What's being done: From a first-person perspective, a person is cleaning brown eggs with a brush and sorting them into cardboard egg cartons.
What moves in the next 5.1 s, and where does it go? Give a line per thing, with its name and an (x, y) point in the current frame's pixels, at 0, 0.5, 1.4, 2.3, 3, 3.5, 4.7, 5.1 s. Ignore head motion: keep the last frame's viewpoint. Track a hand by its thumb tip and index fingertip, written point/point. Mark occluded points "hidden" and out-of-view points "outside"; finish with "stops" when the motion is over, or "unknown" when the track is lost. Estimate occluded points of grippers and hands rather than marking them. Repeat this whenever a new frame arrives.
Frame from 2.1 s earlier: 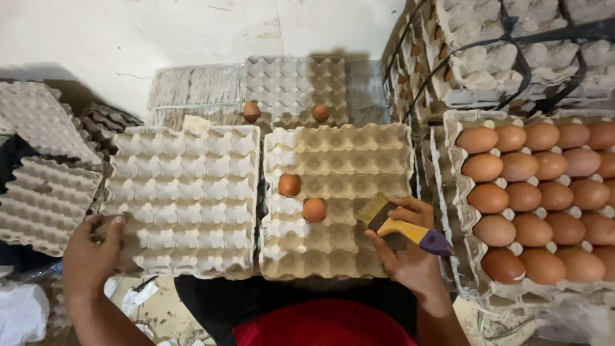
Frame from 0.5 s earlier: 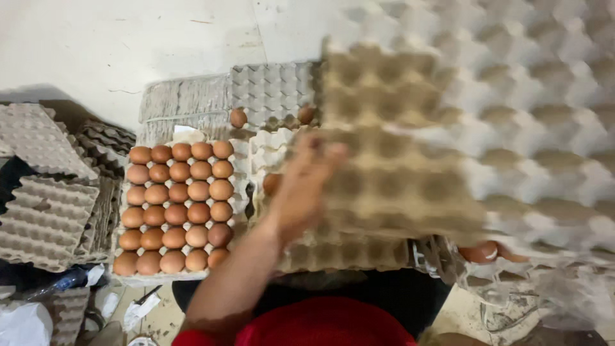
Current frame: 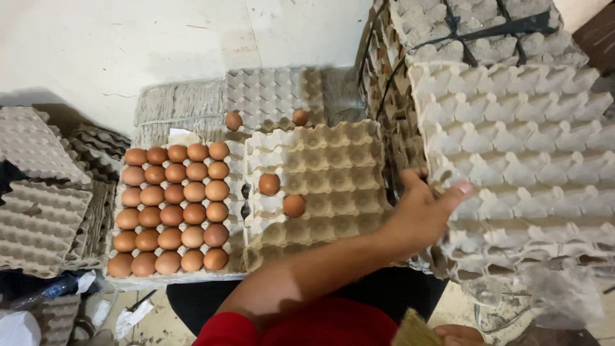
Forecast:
yellow brush with purple handle tip: hidden hidden (402, 312) (395, 259) (375, 241) (364, 230) (377, 186) (381, 201)
brown egg: (217, 212) (217, 212) (217, 212) (217, 198) (306, 208) hidden (305, 198) (303, 187)
left hand: (467, 184)/(435, 180) (460, 207)/(437, 197) (286, 207)/(278, 198) (233, 207)/(211, 192) (301, 210)/(317, 193) (303, 191)/(318, 175) (314, 213)/(311, 182) (299, 191)/(300, 172)

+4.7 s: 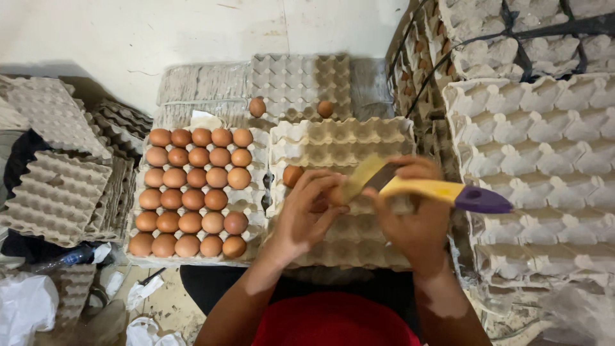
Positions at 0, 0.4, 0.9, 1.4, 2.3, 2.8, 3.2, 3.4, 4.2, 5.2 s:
yellow brush with purple handle tip: (418, 187) (422, 203) (434, 214) (383, 243) (384, 250) (380, 257) (404, 264) (393, 252) (383, 247) (380, 264)
brown egg: (336, 192) (333, 181) (345, 186) (386, 128) stops
dark brown egg: (235, 223) (235, 223) (235, 223) (235, 223) (235, 223) (238, 224) (266, 229) (312, 213) (312, 213) (320, 206)
left hand: (343, 209)/(344, 176) (329, 184)/(330, 165) (337, 185)/(338, 167) (392, 139)/(391, 119) (247, 203)/(245, 202) (248, 229)/(232, 211) (263, 229)/(259, 204) (307, 215)/(314, 193) (312, 213)/(322, 195) (314, 212)/(325, 192)
right hand: (362, 194)/(396, 181) (358, 212)/(395, 198) (376, 200)/(415, 199) (361, 247)/(372, 230) (364, 253)/(371, 237) (359, 255)/(369, 240) (351, 266)/(376, 247) (338, 253)/(365, 238) (327, 257)/(351, 237) (335, 267)/(358, 242)

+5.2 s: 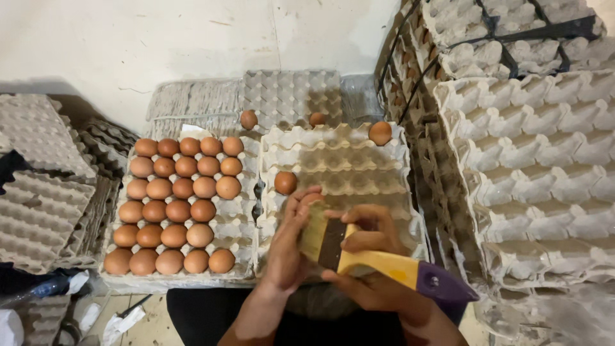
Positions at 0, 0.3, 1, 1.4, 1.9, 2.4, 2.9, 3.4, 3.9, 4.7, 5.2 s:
yellow brush with purple handle tip: (380, 260) (378, 262) (411, 213) (421, 216) (413, 229) (366, 270) (365, 272) (371, 267) (371, 264) (376, 280) (393, 263)
dark brown egg: (311, 207) (310, 207) (308, 207) (308, 201) (316, 200) (368, 160) (384, 154) stops
brown egg: (222, 260) (222, 260) (222, 260) (222, 260) (222, 260) (222, 260) (222, 260) (222, 260) (219, 263) (311, 222) (311, 224)
left hand: (305, 213)/(316, 192) (304, 209)/(317, 191) (312, 227)/(312, 187) (321, 216)/(310, 185) (309, 204)/(317, 194) (370, 176)/(371, 149) (383, 168)/(388, 145) (246, 196)/(242, 195) (220, 273)/(221, 261) (304, 221)/(320, 207) (308, 225)/(316, 206)
right hand: (330, 267)/(354, 236) (327, 264)/(350, 237) (346, 233)/(372, 210) (355, 213)/(387, 197) (350, 232)/(386, 216) (338, 274)/(349, 254) (338, 276)/(348, 257) (340, 276)/(351, 255) (339, 273)/(353, 250) (331, 281)/(354, 262) (341, 269)/(362, 246)

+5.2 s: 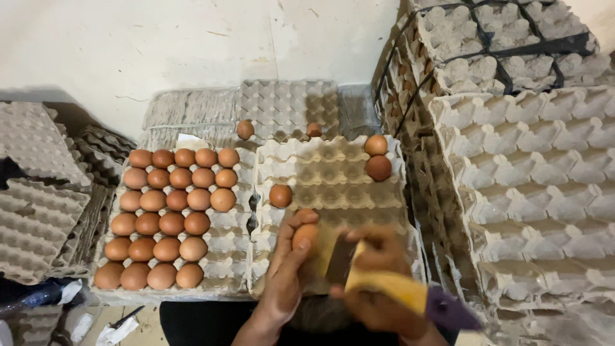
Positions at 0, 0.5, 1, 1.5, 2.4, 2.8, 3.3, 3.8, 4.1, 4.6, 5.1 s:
yellow brush with purple handle tip: (389, 283) (394, 274) (398, 260) (402, 263) (392, 267) (419, 249) (451, 307) (422, 309) (407, 310) (395, 294) (392, 295)
brown egg: (307, 238) (310, 237) (308, 231) (306, 224) (316, 225) (322, 231) (371, 192) (383, 193) stops
left hand: (304, 240)/(312, 220) (297, 233)/(314, 217) (301, 258)/(320, 217) (313, 237)/(303, 207) (302, 224)/(317, 207) (312, 228)/(323, 208) (371, 206)/(375, 186) (385, 205)/(389, 186) (354, 183)/(356, 163) (205, 290)/(195, 267) (188, 292)/(193, 265)
right hand: (336, 287)/(357, 264) (335, 276)/(362, 242) (341, 274)/(366, 245) (345, 268)/(372, 243) (338, 275)/(362, 252) (362, 235)/(393, 230) (398, 285)/(448, 294) (376, 300)/(410, 291) (361, 303)/(390, 290) (351, 291)/(375, 277) (349, 291)/(372, 276)

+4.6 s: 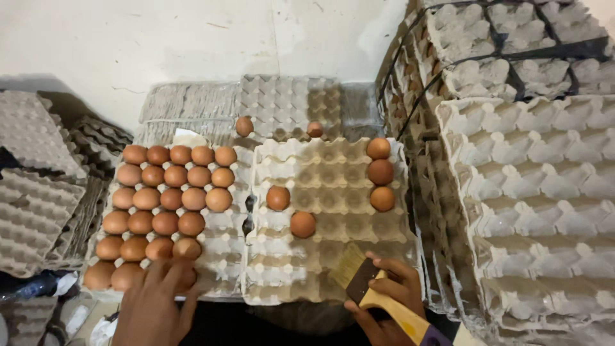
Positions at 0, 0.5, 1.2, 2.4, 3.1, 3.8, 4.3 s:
yellow brush with purple handle tip: (392, 307) (389, 307) (388, 305) (393, 289) (406, 287) (416, 258) (422, 289)
brown egg: (184, 277) (182, 280) (282, 245) (309, 242) stops
left hand: (198, 293)/(189, 269) (181, 293)/(187, 266) (309, 249)/(297, 226) (316, 232)/(328, 210) (310, 224)/(331, 209) (317, 254)/(331, 212) (316, 237)/(324, 204)
right hand: (347, 301)/(372, 288) (345, 301)/(369, 287) (343, 300)/(366, 282) (338, 292)/(363, 268) (343, 282)/(372, 264) (348, 264)/(376, 253) (353, 280)/(390, 256)

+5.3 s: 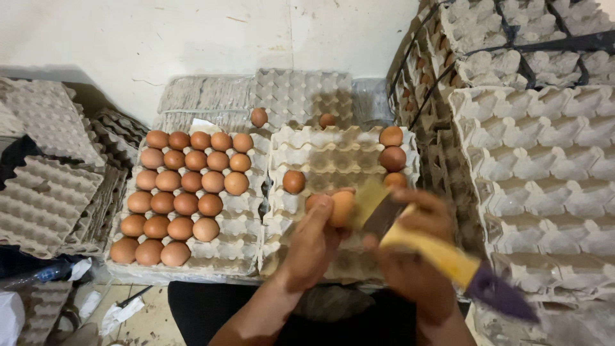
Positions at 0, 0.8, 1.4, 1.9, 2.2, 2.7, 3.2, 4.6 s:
yellow brush with purple handle tip: (434, 250) (521, 270) (506, 270) (470, 264) (439, 256) (425, 262) (412, 258) (445, 221)
brown egg: (342, 209) (396, 206) (394, 204) (392, 203) (392, 203) (392, 203) (392, 203) hidden
light brown egg: (206, 229) (206, 229) (206, 229) (206, 229) (205, 225) (247, 217) (319, 221) (338, 204)
left hand: (326, 198)/(348, 191) (395, 220)/(392, 208) (395, 225)/(406, 196) (224, 236)/(193, 227) (217, 232)/(187, 229) (247, 230)/(243, 211) (317, 226)/(327, 208) (340, 227)/(339, 189)
right hand: (368, 240)/(401, 225) (450, 251)/(513, 249) (440, 253)/(499, 250) (414, 253)/(462, 243) (386, 249)/(419, 235) (363, 266)/(393, 245) (353, 265)/(381, 246) (376, 238)/(406, 215)

